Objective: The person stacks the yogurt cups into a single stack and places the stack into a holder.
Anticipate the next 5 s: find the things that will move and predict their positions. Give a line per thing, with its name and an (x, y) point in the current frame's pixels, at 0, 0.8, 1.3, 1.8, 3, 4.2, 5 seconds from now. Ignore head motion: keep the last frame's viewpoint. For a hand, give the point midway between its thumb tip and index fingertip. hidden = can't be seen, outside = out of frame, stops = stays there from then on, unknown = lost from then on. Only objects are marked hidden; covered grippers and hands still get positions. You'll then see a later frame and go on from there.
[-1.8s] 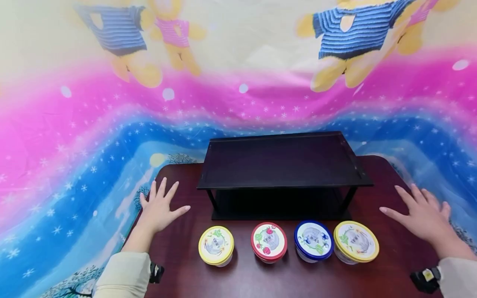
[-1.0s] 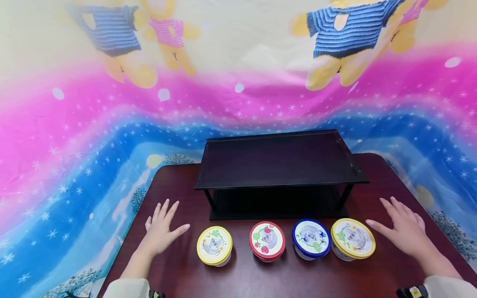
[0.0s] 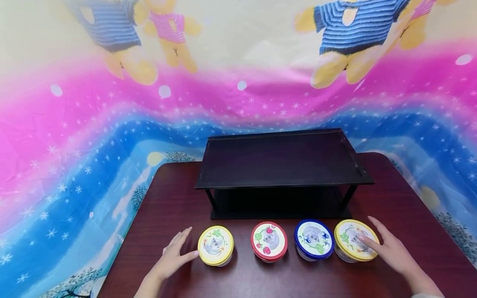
yogurt cup with yellow lid: (356, 241) (356, 241) (356, 241) (356, 241) (358, 240) (363, 229) (341, 222)
left hand: (197, 240) (206, 250) (210, 251) (214, 253) (217, 252) stops
right hand: (369, 227) (369, 237) (368, 239) (367, 241) (368, 241) (373, 230) (353, 224)

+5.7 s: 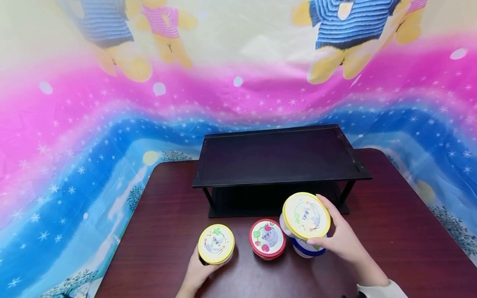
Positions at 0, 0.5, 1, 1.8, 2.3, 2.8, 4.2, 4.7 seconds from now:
yogurt cup with yellow lid: (306, 216) (282, 219) (260, 219) (229, 228) (220, 233) (215, 234) stops
right hand: (316, 217) (292, 219) (268, 218) (237, 226) (228, 231) (222, 231) (227, 229) (243, 226)

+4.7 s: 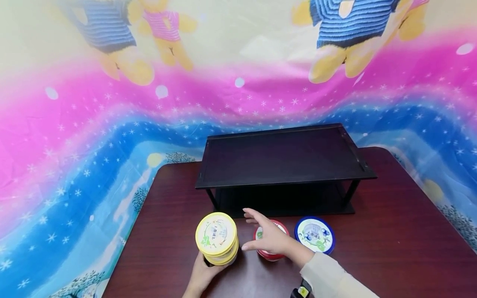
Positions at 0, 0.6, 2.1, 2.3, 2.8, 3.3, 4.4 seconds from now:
right hand: (246, 227) (268, 221) (314, 225) (316, 227) (319, 232) (320, 234) (320, 237)

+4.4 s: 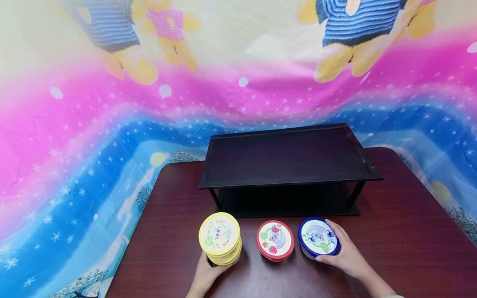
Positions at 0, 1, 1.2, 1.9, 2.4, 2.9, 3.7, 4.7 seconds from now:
yogurt cup with blue lid: (319, 238) (318, 234) (319, 233) (315, 227) (309, 222) (299, 215) (275, 211) (243, 216)
right hand: (325, 239) (325, 235) (326, 233) (321, 227) (315, 222) (305, 214) (282, 212) (249, 215)

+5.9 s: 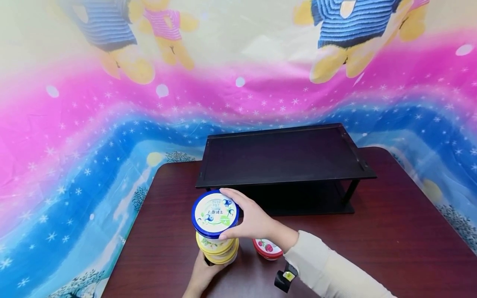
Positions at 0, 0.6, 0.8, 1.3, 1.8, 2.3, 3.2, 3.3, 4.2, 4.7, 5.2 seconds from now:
right hand: (222, 212) (216, 214) (215, 215) (215, 214) (216, 215) (220, 215) (239, 219) (241, 220) (261, 226) (269, 230) (274, 231)

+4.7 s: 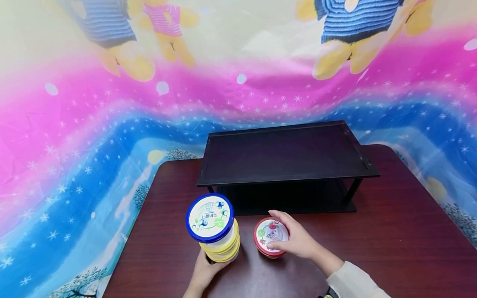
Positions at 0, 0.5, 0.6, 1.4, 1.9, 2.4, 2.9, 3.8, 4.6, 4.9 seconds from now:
yogurt cup with red lid: (272, 237) (272, 237) (272, 237) (273, 235) (274, 235) (272, 235) (274, 230) (269, 219) (261, 209) (260, 205)
right hand: (271, 229) (275, 230) (276, 231) (278, 237) (278, 237) (277, 237) (278, 230) (276, 219) (269, 210) (268, 205)

